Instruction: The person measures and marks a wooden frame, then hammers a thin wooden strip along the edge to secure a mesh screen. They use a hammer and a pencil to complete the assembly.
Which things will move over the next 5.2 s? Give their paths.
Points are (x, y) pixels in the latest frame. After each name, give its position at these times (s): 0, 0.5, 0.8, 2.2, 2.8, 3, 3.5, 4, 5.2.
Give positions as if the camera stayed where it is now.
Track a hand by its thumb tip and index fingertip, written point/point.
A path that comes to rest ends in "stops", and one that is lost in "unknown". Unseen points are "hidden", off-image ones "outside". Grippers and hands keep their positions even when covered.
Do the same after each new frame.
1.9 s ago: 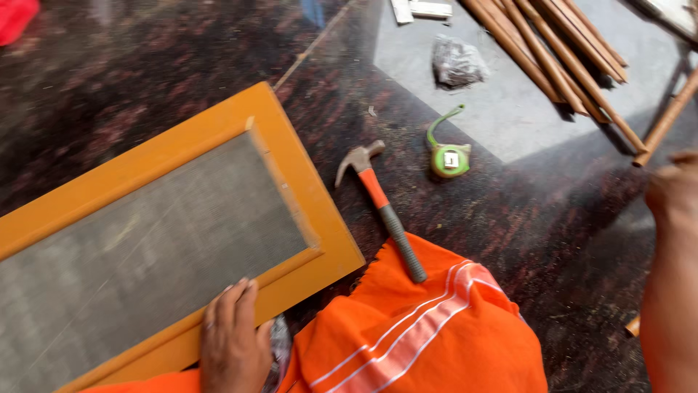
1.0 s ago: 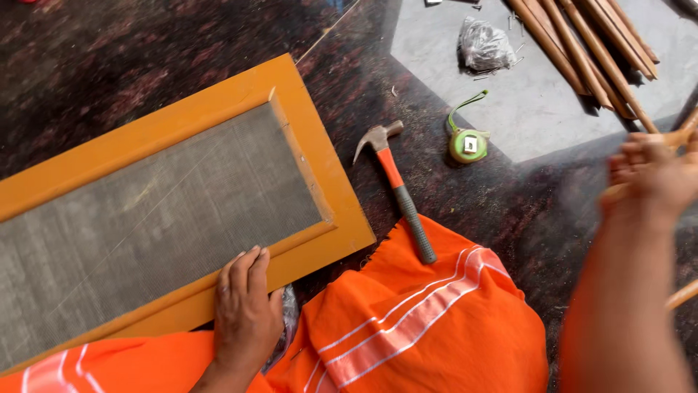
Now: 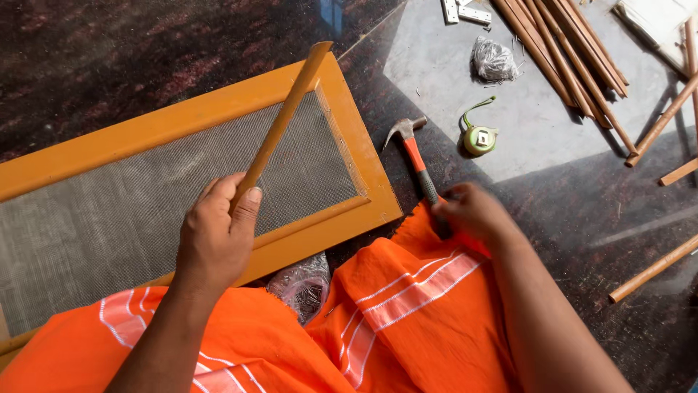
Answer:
thin wooden beading strip: (273, 136) (269, 172) (267, 171) (261, 268) (345, 147) (338, 100) (336, 113) (329, 111) (316, 101)
pink pen: hidden hidden hidden hidden hidden (528, 230) (584, 190) (379, 168) (366, 176)
left hand: (257, 193)/(251, 179) (260, 210)/(255, 195) (258, 211)/(253, 197) (237, 200)/(235, 202) (343, 135)/(342, 135) (341, 108)/(339, 107) (344, 115)/(316, 95) (298, 90)/(275, 69) (324, 93)/(297, 56)
right hand: (441, 201)/(456, 187) (388, 274)/(405, 263) (385, 260)/(403, 261) (580, 263)/(568, 275) (550, 249)/(556, 251) (522, 239)/(533, 236) (544, 195)/(557, 195) (370, 197)/(389, 182) (362, 188)/(376, 183)

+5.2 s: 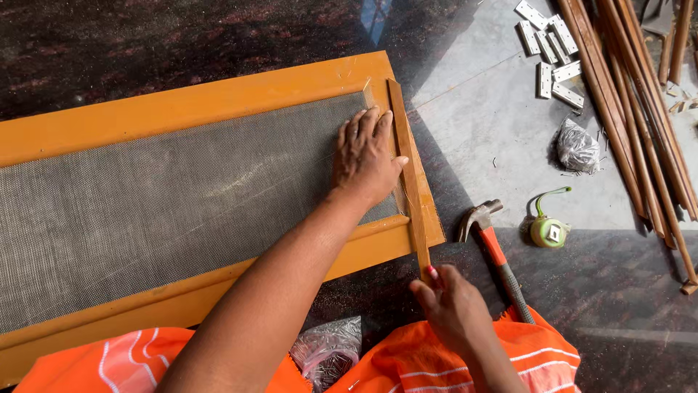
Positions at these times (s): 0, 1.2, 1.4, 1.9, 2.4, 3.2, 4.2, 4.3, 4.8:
thin wooden beading strip: (410, 183) (405, 174) (405, 176) (403, 175) (401, 175) (399, 173) (396, 171) stops
pink pen: (433, 274) (437, 270) (437, 267) (434, 269) (439, 268) (433, 272) (419, 255) (415, 255) (409, 254)
right hand: (421, 283)/(437, 279) (433, 273)/(434, 242) (432, 274)/(433, 242) (428, 276)/(432, 245) (425, 273)/(432, 243) (423, 272)/(430, 247) (406, 236)/(409, 228) (404, 236)/(408, 228) (399, 233)/(404, 225)

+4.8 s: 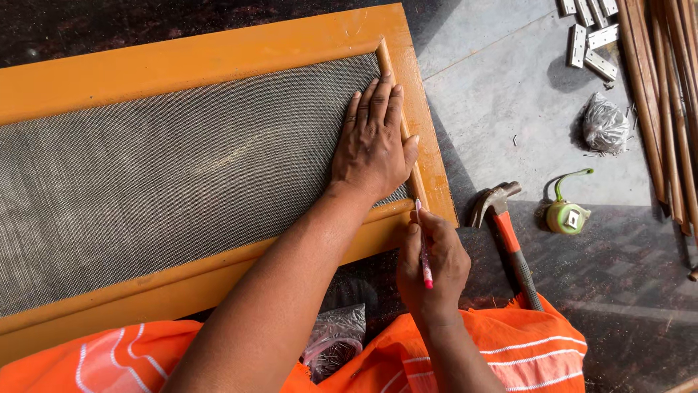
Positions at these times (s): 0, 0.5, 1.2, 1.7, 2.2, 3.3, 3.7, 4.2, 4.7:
thin wooden beading strip: (407, 145) (406, 148) (684, 172) outside outside hidden hidden hidden hidden
pink pen: (423, 246) (433, 249) (667, 274) outside outside (476, 212) outside (125, 158) (144, 193)
left hand: (415, 137)/(392, 83) (416, 136)/(393, 82) (392, 137)/(381, 76) (251, 240)/(240, 199) (248, 249)/(241, 216) outside outside outside outside
right hand: (413, 222)/(420, 214) (422, 226)/(426, 217) (677, 266)/(683, 258) outside outside (395, 233)/(385, 214) outside (111, 175)/(131, 179) (126, 201)/(144, 204)

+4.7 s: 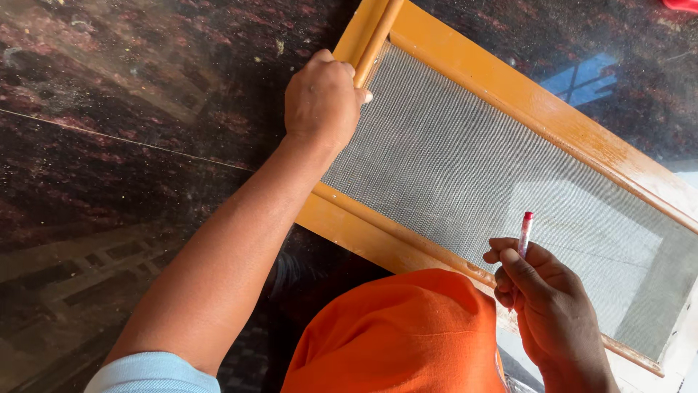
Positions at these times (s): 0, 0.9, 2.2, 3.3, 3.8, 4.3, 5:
thin wooden beading strip: (363, 68) (359, 70) (367, 52) (383, 55) (378, 57) stops
pink pen: (521, 253) (509, 258) (548, 193) (445, 39) (446, 42) (446, 42) (440, 44)
left hand: (367, 92)/(348, 83) (366, 92)/(342, 79) (360, 94)/(338, 94) (372, 106)/(361, 93) (371, 107)/(359, 97) stops
right hand: (512, 252)/(491, 246) (502, 257)/(482, 253) (557, 178)/(527, 204) (422, 41)/(415, 38) (424, 45)/(416, 42) (422, 44)/(413, 42) (419, 44)/(411, 39)

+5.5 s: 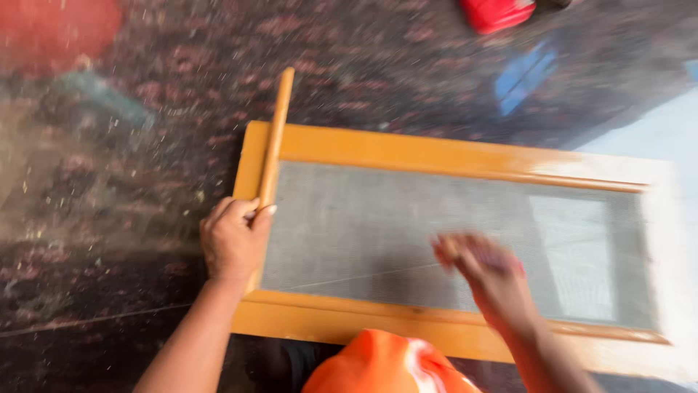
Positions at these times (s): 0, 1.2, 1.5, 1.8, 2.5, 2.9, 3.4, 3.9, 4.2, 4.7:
thin wooden beading strip: (269, 177) outside outside outside outside outside outside outside stops
left hand: (268, 209)/(255, 206) outside outside outside outside outside (294, 338)/(289, 309) unknown
right hand: (452, 250)/(443, 254) outside outside outside outside outside outside outside outside outside

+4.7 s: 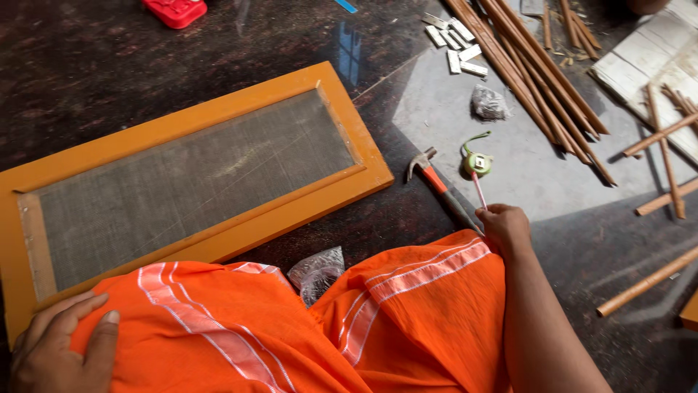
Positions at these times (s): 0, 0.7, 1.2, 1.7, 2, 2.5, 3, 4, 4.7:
pink pen: (481, 196) (437, 211) (424, 214) stops
claw hammer with orange and grey handle: (444, 192) (444, 192) (450, 190) (474, 180) (523, 148) (431, 180) (449, 179) (437, 173) (437, 173)
left hand: (108, 320)/(97, 309) (313, 297)/(318, 291) (323, 281)/(323, 285) (326, 282)/(325, 277) (322, 273)/(327, 272) (311, 283)/(317, 280) (320, 281)/(325, 281) (318, 268)/(321, 267) (312, 276)/(315, 276)
right hand: (480, 211)/(484, 214) (445, 222)/(450, 218) (459, 217)/(472, 206) (488, 205)/(501, 195) (514, 174)/(527, 173) (428, 198)/(437, 205) (446, 199)/(456, 197) (416, 179)/(409, 173) (589, 147)/(593, 147)

